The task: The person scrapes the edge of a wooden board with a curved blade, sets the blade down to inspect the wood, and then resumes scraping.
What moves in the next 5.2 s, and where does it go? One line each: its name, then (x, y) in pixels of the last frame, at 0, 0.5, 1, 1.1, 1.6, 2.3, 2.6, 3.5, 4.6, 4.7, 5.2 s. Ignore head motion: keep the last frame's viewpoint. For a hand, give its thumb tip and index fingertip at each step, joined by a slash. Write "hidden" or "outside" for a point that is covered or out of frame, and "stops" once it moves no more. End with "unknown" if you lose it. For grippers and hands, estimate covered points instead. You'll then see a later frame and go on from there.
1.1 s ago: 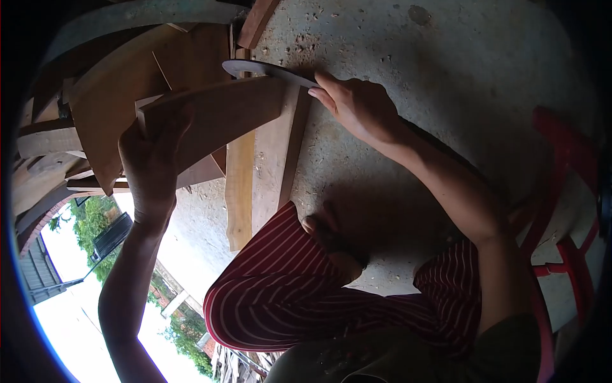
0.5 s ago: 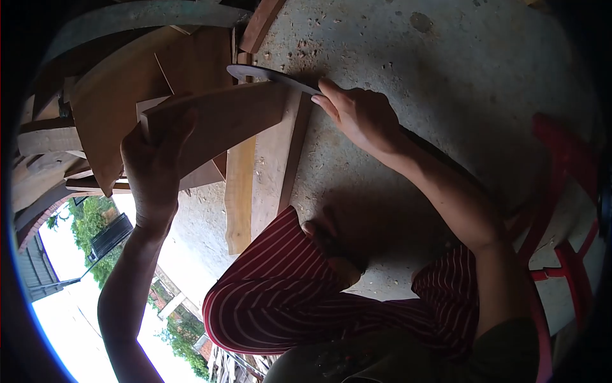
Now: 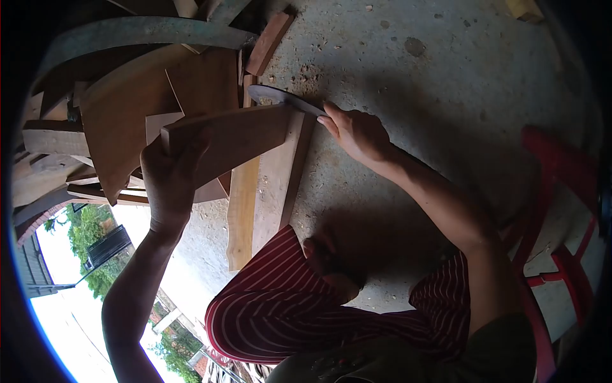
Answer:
flat rectangular wooden board: (231, 138) (234, 140) (230, 134) (229, 137) (230, 147) (248, 192) (244, 203) (297, 236) (251, 198) (244, 205) (210, 200)
long-handled curved blade: (312, 109) (311, 116) (315, 111) (309, 114) (339, 96) (333, 219) stops
left hand: (206, 135)/(203, 118) (207, 135)/(202, 118) (202, 125)/(197, 109) (204, 133)/(200, 120) (206, 146)/(203, 132) (177, 227)/(210, 198) (177, 216)/(211, 190) (271, 312)/(295, 230) (245, 224)/(240, 191) (241, 222)/(251, 196) (201, 197)/(218, 178)
right hand: (321, 122)/(334, 120) (324, 130)/(335, 128) (329, 120)/(339, 116) (324, 131)/(335, 128) (351, 110)/(360, 102) (318, 125)/(308, 115) (298, 170)/(291, 138) (317, 135)/(326, 97) (273, 227)/(270, 170) (267, 233)/(257, 173) (256, 251)/(250, 199)

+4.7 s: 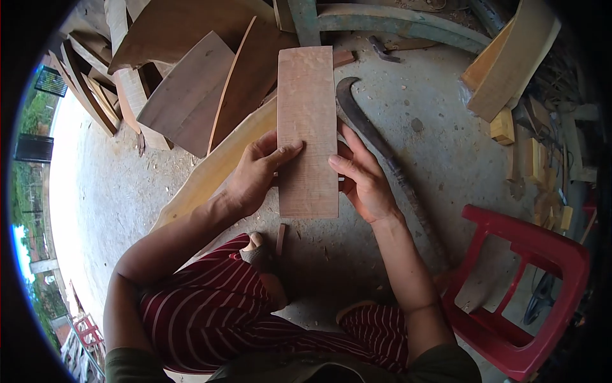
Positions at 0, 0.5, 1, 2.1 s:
flat rectangular wooden board: (308, 132) (286, 110) (289, 111) (271, 81)
long-handled curved blade: (391, 163) (391, 163) (391, 163) (326, 68)
left hand: (298, 142)/(302, 136) (267, 105)/(278, 108) (270, 103)/(286, 111) (248, 78)/(264, 85)
right hand: (334, 154)/(332, 119) (343, 150)/(325, 128) (343, 155)/(331, 123) (316, 76)/(340, 57)

